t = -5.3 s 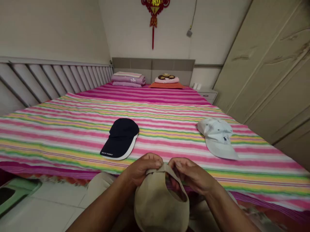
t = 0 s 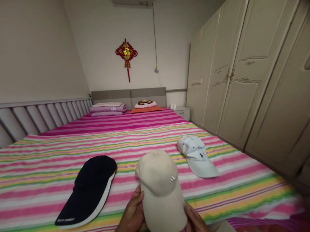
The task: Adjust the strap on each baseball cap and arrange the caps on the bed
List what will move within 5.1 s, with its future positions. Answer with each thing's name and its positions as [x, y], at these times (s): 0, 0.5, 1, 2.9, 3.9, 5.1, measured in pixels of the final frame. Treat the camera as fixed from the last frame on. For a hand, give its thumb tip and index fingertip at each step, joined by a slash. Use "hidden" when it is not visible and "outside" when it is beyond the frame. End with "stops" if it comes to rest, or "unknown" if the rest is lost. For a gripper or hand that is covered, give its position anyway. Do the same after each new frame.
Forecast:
beige baseball cap: [160, 187] [166, 152] [168, 154] [171, 159] stops
navy baseball cap: [90, 187] [90, 187] [90, 187] [90, 187] [90, 187] [90, 169]
left hand: [146, 193]/[145, 182] [158, 160]/[155, 152] [161, 163]/[159, 156] [160, 181]/[160, 173] [113, 218]/[115, 215] [75, 189]/[72, 185]
right hand: [184, 203]/[174, 198] [178, 167]/[178, 165] [181, 166]/[181, 168] [186, 171]/[190, 178] [155, 207]/[157, 211] [155, 208]/[157, 212]

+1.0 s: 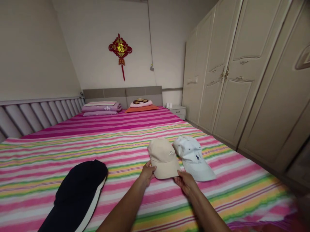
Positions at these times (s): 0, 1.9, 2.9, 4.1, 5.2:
navy baseball cap: [77, 195] [77, 195] [77, 195] [76, 177] [135, 220]
left hand: [156, 167]/[154, 159] [154, 187]/[154, 177] outside/[103, 229] [53, 205]/[50, 201] [92, 231]/[106, 222]
right hand: [176, 169]/[177, 171] [181, 175]/[186, 183] [148, 217]/[151, 221] [148, 219]/[150, 223] [150, 193]/[144, 192]

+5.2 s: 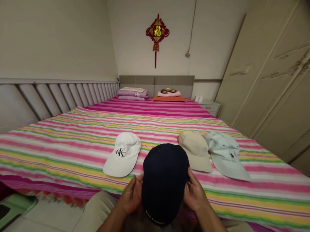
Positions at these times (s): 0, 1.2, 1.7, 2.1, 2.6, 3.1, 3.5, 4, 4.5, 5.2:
navy baseball cap: [165, 181] [169, 198] [171, 200] [173, 203] [172, 205] [175, 209] [177, 211] [174, 216] [174, 218] [176, 220]
right hand: [185, 165]/[179, 163] [198, 190]/[199, 186] [199, 192]/[198, 187] [202, 189]/[196, 188] [203, 194]/[199, 190] [205, 204]/[202, 202] [209, 207]/[202, 202] [206, 189]/[203, 200] [189, 177]/[187, 184] [183, 171]/[184, 180]

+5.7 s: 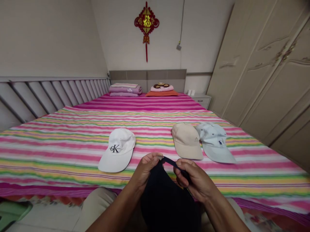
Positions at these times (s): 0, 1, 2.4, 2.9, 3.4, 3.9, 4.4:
navy baseball cap: [168, 202] [170, 205] [167, 207] [168, 208] [168, 208] [168, 210] [169, 211]
left hand: [160, 158]/[161, 156] [165, 163]/[164, 159] [163, 167]/[162, 161] [164, 169]/[163, 162] stops
right hand: [175, 162]/[178, 173] [171, 164]/[175, 173] [168, 164]/[172, 170] [167, 165]/[169, 170] [167, 165]/[170, 171] [168, 164]/[170, 172] [168, 167]/[172, 166]

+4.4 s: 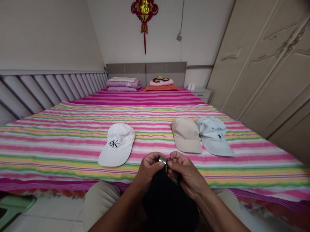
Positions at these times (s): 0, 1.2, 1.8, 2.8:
left hand: [165, 163]/[164, 157] [168, 171]/[163, 160] [163, 163]/[162, 167] [157, 163]/[154, 157]
right hand: [167, 161]/[171, 159] [164, 164]/[166, 163] [167, 157]/[167, 163] [171, 157]/[168, 167]

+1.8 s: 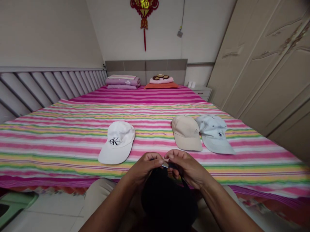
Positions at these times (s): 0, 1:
left hand: [163, 160]/[162, 164] [158, 161]/[155, 155]

